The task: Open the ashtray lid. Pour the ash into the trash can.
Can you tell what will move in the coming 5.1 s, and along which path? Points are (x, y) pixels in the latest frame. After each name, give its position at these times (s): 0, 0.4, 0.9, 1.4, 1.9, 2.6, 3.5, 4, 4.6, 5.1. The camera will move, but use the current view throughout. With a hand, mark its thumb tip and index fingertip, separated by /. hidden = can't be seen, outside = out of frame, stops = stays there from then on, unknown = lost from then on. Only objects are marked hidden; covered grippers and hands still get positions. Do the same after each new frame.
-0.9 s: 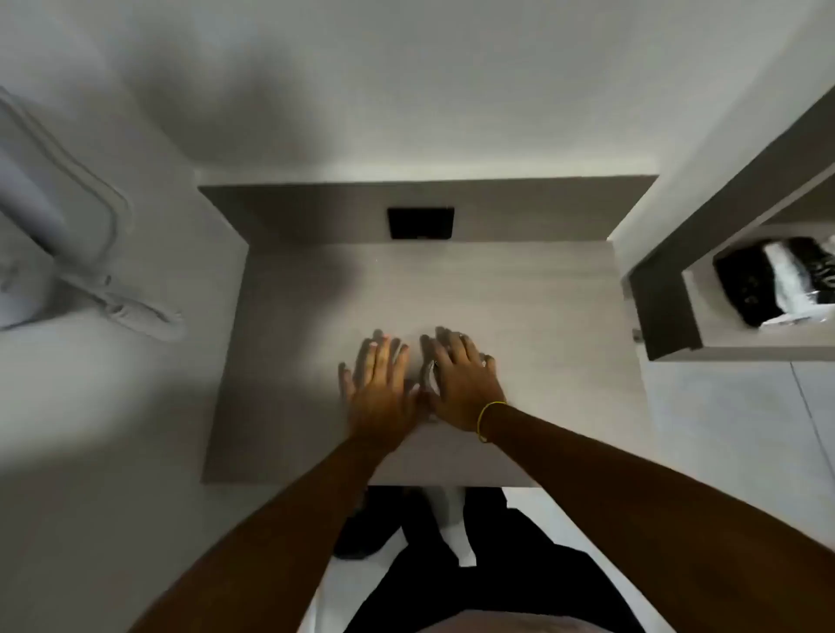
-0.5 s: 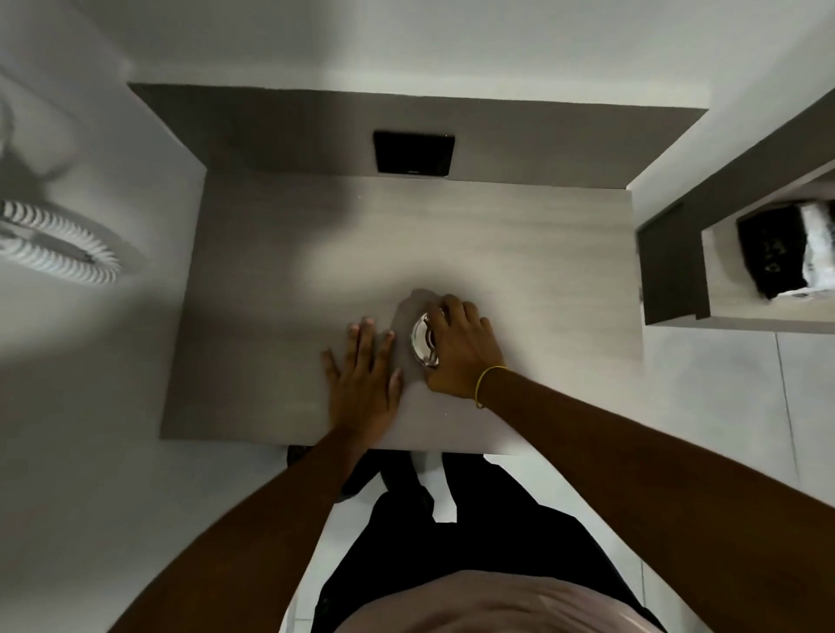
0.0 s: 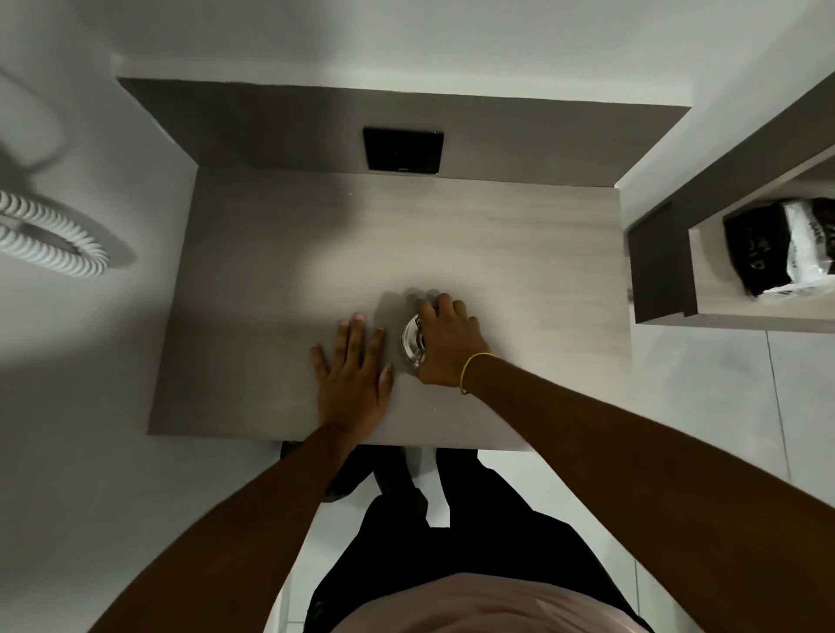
round metal ashtray lid: (432, 339) (432, 337) (432, 332) (522, 327) (528, 333) stops
round glass ashtray bowl: (431, 342) (431, 342) (431, 342) (431, 342) (431, 342) (423, 343) (279, 488) (305, 463) (312, 462) (310, 458)
left hand: (386, 366)/(375, 327) (386, 366)/(375, 328) (387, 367)/(375, 328) (386, 365)/(374, 330) (386, 367)/(373, 329) (384, 367)/(374, 335) (281, 549)/(269, 524) (310, 529)/(298, 509) (313, 525)/(302, 505) (306, 520)/(296, 499)
right hand: (421, 373)/(424, 312) (420, 373)/(421, 308) (423, 369)/(416, 303) (498, 356)/(499, 301) (496, 342)/(509, 306) (442, 325)/(429, 319) (294, 480)/(288, 475) (307, 461)/(290, 465) (314, 455)/(295, 457) (321, 454)/(304, 452)

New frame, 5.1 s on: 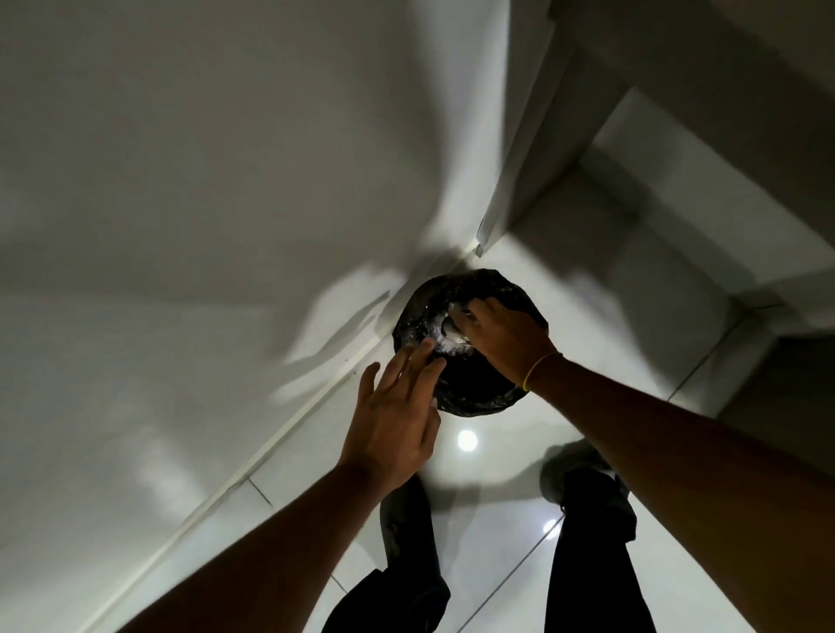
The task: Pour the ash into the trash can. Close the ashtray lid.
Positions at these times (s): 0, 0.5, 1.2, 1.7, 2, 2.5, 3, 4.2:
round glass ashtray bowl: (458, 328) (520, 364) outside outside outside outside stops
left hand: (428, 402)/(433, 359) (480, 375)/(504, 306) unknown
right hand: (485, 334)/(465, 311) (549, 373)/(556, 338) unknown

